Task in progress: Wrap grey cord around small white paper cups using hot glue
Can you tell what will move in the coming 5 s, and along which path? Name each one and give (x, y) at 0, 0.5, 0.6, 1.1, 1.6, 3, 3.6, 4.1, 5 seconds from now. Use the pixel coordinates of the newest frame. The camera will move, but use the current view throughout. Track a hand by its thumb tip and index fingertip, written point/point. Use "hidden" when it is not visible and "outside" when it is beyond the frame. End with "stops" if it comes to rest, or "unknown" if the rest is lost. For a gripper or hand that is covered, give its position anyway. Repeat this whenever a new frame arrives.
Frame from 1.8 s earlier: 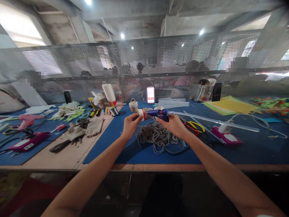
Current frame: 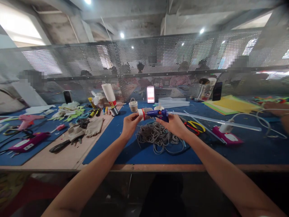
blue hot glue gun: (159, 114) (159, 114) (159, 114) (159, 115) (159, 115) (169, 104) (168, 106) (172, 103) (180, 114)
right hand: (157, 120)/(159, 121) (158, 120)/(160, 122) (157, 120)/(160, 122) (157, 120)/(160, 122) (157, 121)/(160, 122) (165, 111)/(168, 114) (167, 111)/(169, 114) (174, 108)/(173, 112) (183, 114)/(187, 114)

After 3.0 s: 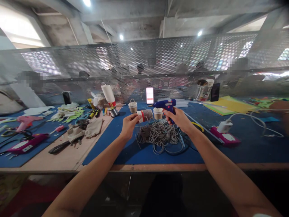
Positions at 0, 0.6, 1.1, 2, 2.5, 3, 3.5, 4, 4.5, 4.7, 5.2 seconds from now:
white and red paper cup partly wrapped in grey cord: (145, 116) (145, 115) (145, 114) (146, 115) (146, 115) (149, 117) (151, 120) (153, 121) stops
blue hot glue gun: (167, 105) (166, 106) (171, 104) (179, 114) stops
left hand: (142, 116)/(143, 115) (141, 115)/(142, 115) (140, 115)/(141, 114) (141, 115)/(142, 115) (144, 116)/(144, 115) (147, 119)/(148, 117) (151, 123)/(151, 119) (152, 125)/(152, 123) (152, 125)/(153, 124) stops
right hand: (164, 111)/(167, 115) (166, 111)/(168, 115) (173, 109)/(172, 113) (181, 115)/(186, 114) (165, 113)/(166, 114) (156, 119)/(155, 119) (156, 118)/(155, 118) (156, 117)/(156, 118) (157, 115)/(157, 116) stops

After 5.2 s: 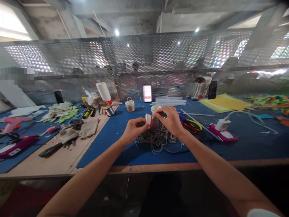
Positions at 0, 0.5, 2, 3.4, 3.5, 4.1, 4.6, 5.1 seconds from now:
white and red paper cup partly wrapped in grey cord: (153, 122) (153, 122) (153, 123) (153, 123) (153, 123) (153, 124) (153, 121) (150, 116)
left hand: (150, 125)/(151, 124) (150, 125)/(151, 125) (151, 126)/(151, 126) (151, 126)/(151, 126) (151, 126)/(151, 126) (151, 126)/(152, 126) (149, 124)/(150, 122) (145, 119)/(147, 116)
right hand: (156, 114)/(157, 115) (156, 114)/(156, 115) (156, 114)/(156, 116) (156, 115)/(156, 116) (156, 115)/(156, 116) (156, 116)/(155, 117) (159, 109)/(155, 112) (153, 120)/(153, 108)

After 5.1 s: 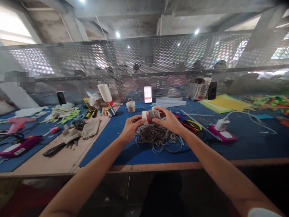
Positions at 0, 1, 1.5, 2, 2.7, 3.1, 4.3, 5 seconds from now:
white and red paper cup partly wrapped in grey cord: (151, 116) (148, 117) (150, 117) (149, 117) (146, 114) (145, 114) (145, 115) (146, 116)
blue hot glue gun: (179, 115) (179, 115) (179, 115) (179, 115) (177, 115) (178, 114) (175, 95) (171, 97)
right hand: (153, 120)/(154, 109) (153, 120)/(153, 118) (154, 120)/(153, 118) (158, 115)/(156, 114) (177, 113)/(181, 114) (179, 116)/(185, 117) (176, 102)/(179, 101) (170, 105)/(172, 101)

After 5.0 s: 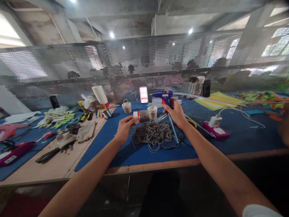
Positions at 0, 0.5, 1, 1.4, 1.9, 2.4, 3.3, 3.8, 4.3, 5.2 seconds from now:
white and red paper cup partly wrapped in grey cord: (141, 116) (141, 115) (138, 114) (137, 113) stops
blue hot glue gun: (164, 96) (160, 103) (153, 112) (152, 114) stops
right hand: (164, 105)/(166, 101) (158, 110)/(159, 111) (151, 117)/(154, 121) (151, 118)/(151, 117) (151, 119)/(151, 117) (151, 119)/(151, 116) (152, 118)/(152, 116) (152, 119)/(152, 119) (151, 120)/(151, 115) (151, 120)/(151, 115)

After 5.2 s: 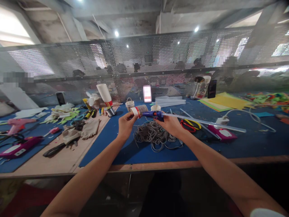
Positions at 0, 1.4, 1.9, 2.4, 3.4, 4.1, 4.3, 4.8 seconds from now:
blue hot glue gun: (155, 115) (166, 102) (166, 102) (159, 108) (156, 114) (161, 106) (167, 102) (170, 110)
right hand: (155, 119)/(155, 115) (165, 108)/(166, 109) (167, 106)/(169, 110) (158, 114)/(160, 111) (157, 119)/(157, 114) (160, 112)/(163, 109) (166, 107)/(168, 108) (174, 112)/(178, 117)

